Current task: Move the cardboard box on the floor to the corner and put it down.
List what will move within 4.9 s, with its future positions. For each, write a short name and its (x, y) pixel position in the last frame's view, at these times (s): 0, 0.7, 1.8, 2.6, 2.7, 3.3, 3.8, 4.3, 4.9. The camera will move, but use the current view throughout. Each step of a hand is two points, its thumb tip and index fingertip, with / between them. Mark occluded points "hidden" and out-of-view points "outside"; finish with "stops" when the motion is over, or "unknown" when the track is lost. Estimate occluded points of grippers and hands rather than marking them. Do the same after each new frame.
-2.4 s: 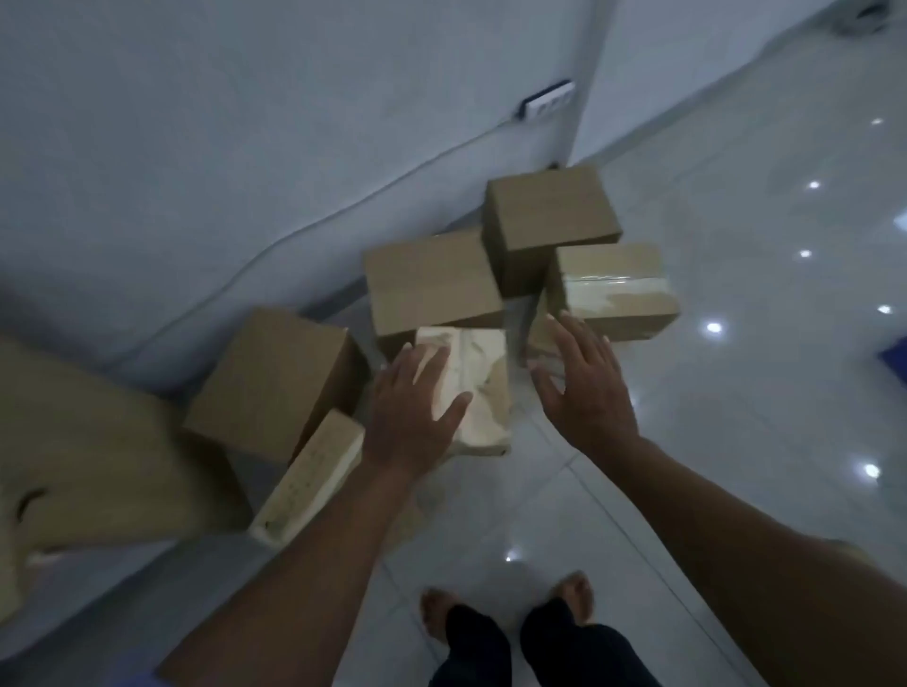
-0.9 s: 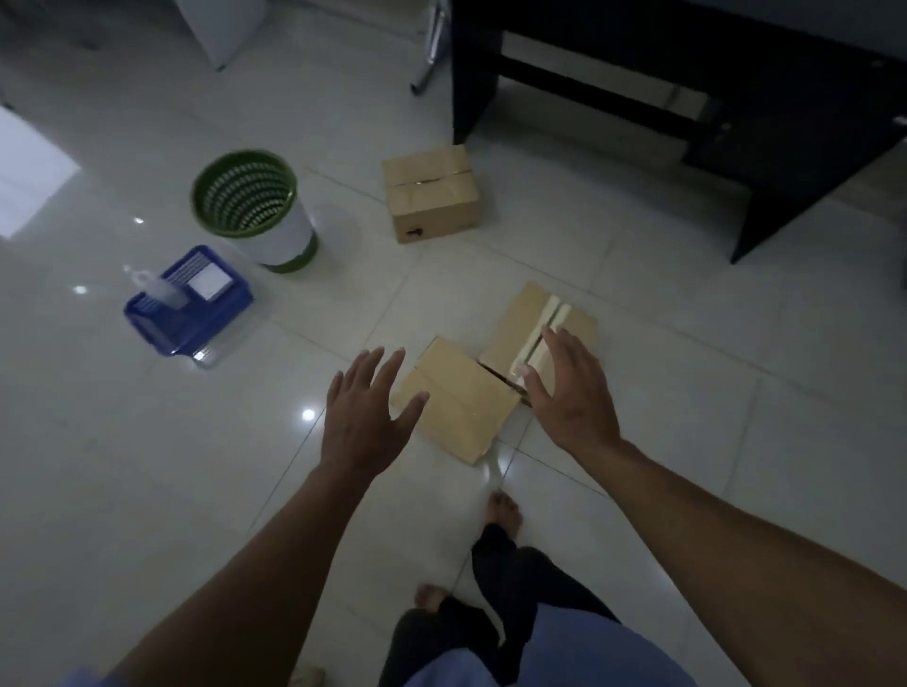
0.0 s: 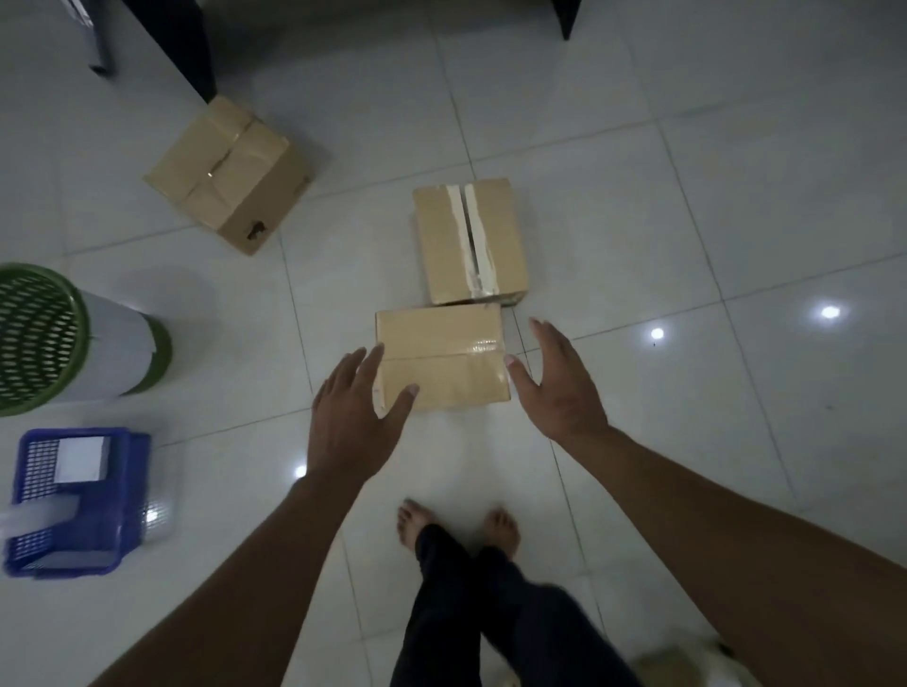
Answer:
cardboard box with clear tape: (441, 357) (441, 357) (509, 412) outside outside outside outside outside outside
left hand: (411, 385)/(374, 343) (414, 359)/(383, 342) (477, 393)/(435, 362) outside outside outside outside outside outside
right hand: (509, 357)/(533, 321) (485, 353)/(511, 338) (574, 422)/(596, 426) outside outside outside outside outside outside

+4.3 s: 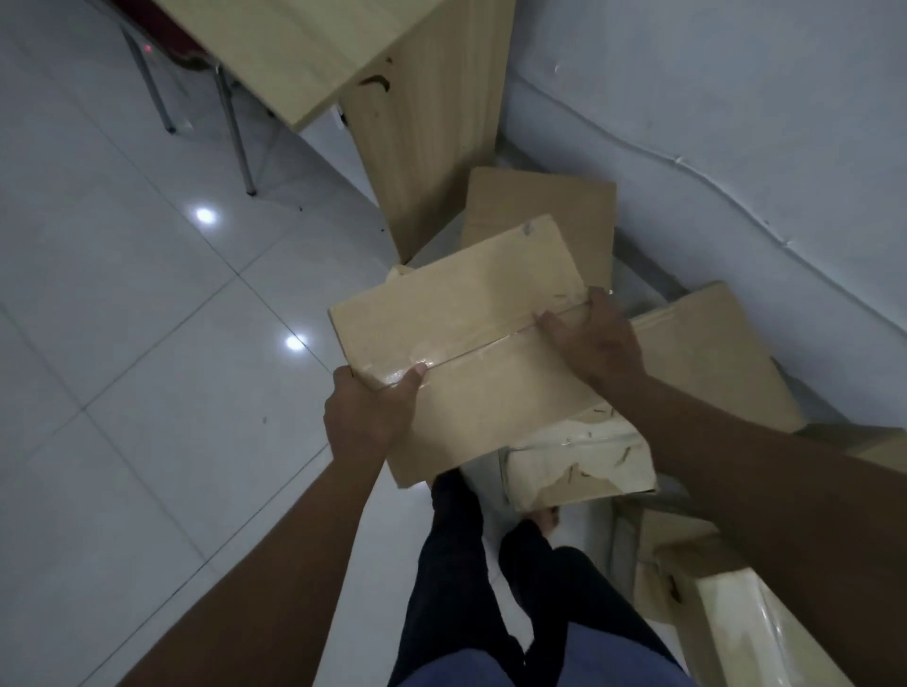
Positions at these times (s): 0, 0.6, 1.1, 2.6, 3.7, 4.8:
cardboard box with clear tape: (468, 350) (423, 292) stops
left hand: (422, 359)/(370, 373) (380, 320)/(330, 289) (340, 430)/(270, 401) outside outside outside
right hand: (539, 307)/(574, 299) (453, 287)/(471, 254) (407, 382)/(401, 321) outside outside outside

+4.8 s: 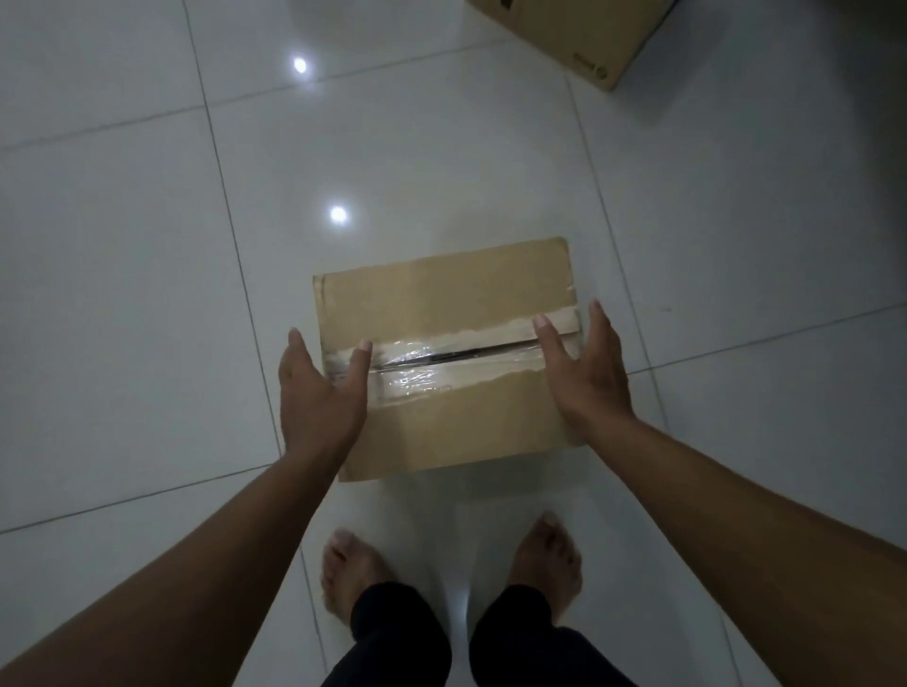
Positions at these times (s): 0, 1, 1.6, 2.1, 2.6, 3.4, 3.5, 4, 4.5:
cardboard box with white-edged seam: (453, 357) outside hidden hidden hidden hidden hidden hidden hidden
left hand: (365, 342)/(290, 327) outside unknown
right hand: (540, 317)/(595, 298) outside/(282, 87) unknown

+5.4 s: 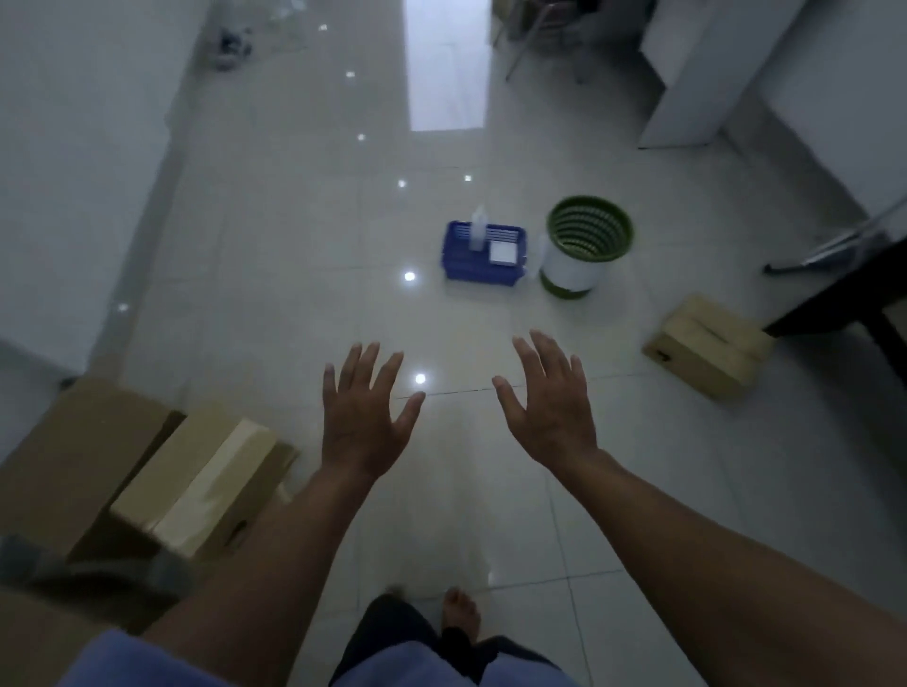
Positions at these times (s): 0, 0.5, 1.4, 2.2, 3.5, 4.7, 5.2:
creased cardboard box with black logo: (709, 347) (709, 347) (709, 347) (709, 347) (718, 289) (562, 296) (375, 361)
left hand: (417, 391)/(396, 357) (613, 293)/(608, 261) (815, 246)/(803, 226) (726, 297)/(712, 283) (709, 255)/(682, 246) (585, 291)/(524, 334) (361, 383)/(305, 455)
right hand: (501, 379)/(520, 339) (697, 327)/(724, 314) (903, 280)/outside (776, 322)/(790, 329) (768, 266)/(780, 273) (616, 200)/(605, 188) (385, 257)/(382, 238)

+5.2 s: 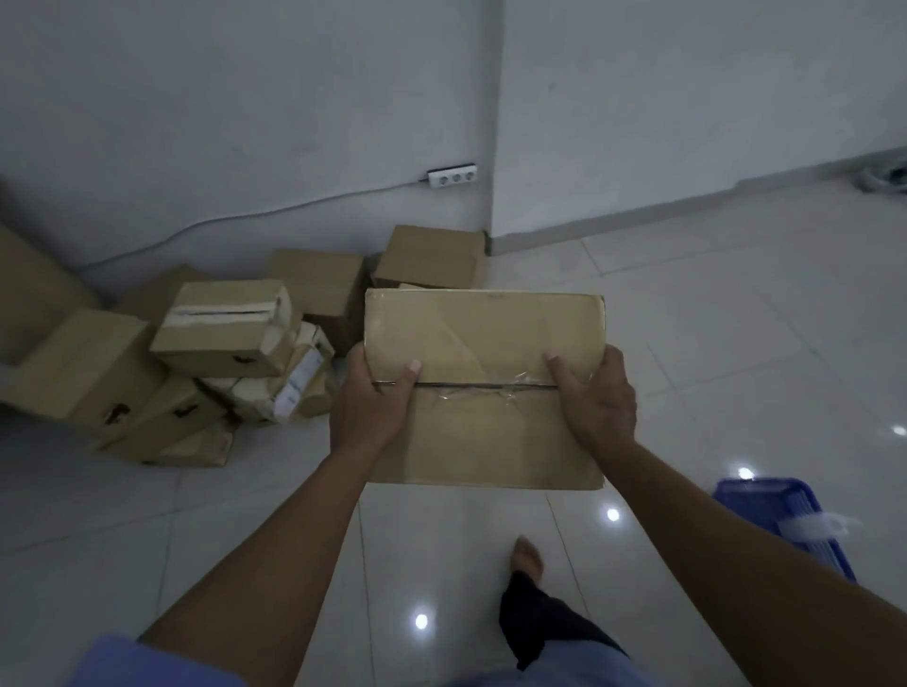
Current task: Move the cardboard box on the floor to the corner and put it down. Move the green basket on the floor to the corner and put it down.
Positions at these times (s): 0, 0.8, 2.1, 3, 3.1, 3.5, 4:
creased cardboard box with black logo: (485, 388) (415, 282) (372, 291) stops
left hand: (415, 356)/(363, 338) (363, 247)/(334, 259) (410, 234)/(392, 226) (684, 287)/(683, 262) (729, 315)/(731, 291) (878, 442)/(904, 423) outside
right hand: (553, 349)/(593, 349) (434, 213)/(460, 215) (443, 229)/(451, 215) (733, 304)/(765, 297) (786, 340)/(821, 337) outside outside

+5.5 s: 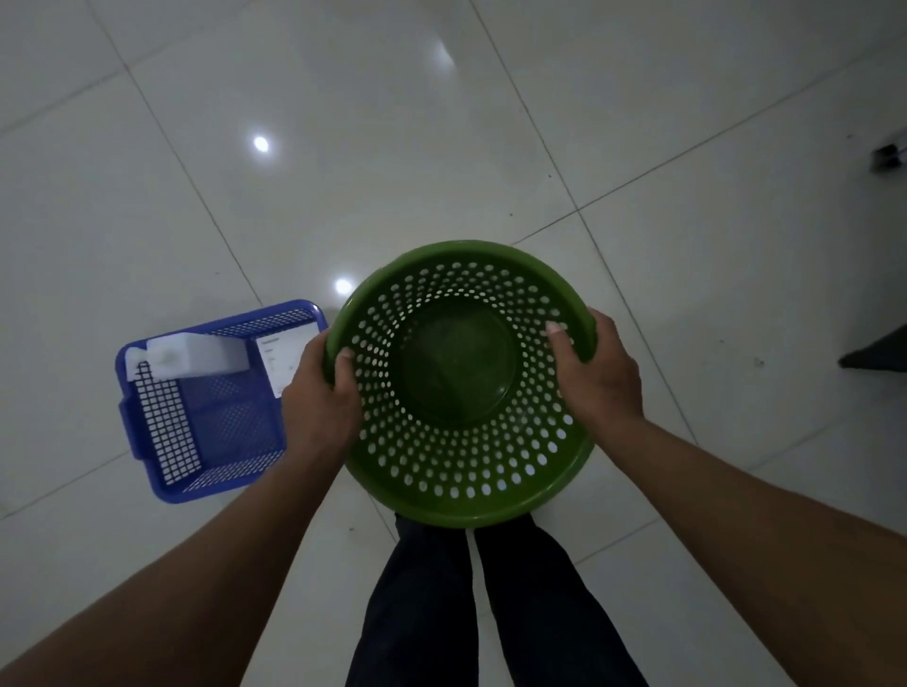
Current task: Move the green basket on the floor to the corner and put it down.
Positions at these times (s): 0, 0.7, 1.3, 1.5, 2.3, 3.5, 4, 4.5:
green perforated basket: (462, 382) outside hidden hidden hidden outside outside outside
left hand: (345, 348)/(339, 332) outside unknown
right hand: (555, 322)/(575, 311) (318, 381)/(371, 353) unknown

